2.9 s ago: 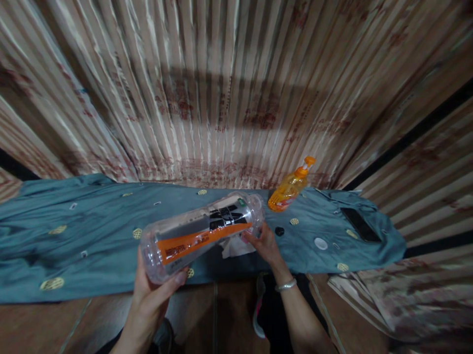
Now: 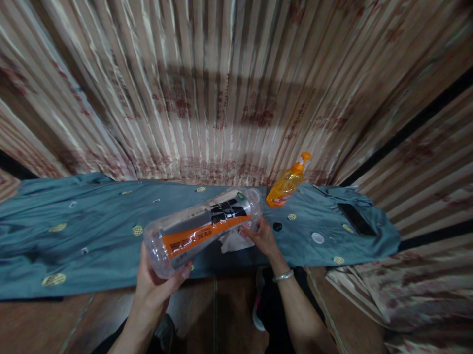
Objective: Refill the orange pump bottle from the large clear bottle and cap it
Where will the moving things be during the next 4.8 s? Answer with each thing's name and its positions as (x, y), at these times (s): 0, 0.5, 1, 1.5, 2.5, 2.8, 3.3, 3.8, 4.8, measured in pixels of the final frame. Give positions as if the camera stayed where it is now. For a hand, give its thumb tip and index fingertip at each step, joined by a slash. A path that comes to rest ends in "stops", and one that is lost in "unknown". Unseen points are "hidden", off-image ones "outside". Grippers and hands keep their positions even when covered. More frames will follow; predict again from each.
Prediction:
left hand: (194, 267)/(172, 245) (195, 262)/(173, 239) (194, 261)/(172, 237) (193, 261)/(176, 239) (194, 261)/(172, 229) (195, 260)/(173, 231) (195, 262)/(173, 231) (193, 259)/(171, 229) (192, 258)/(169, 229)

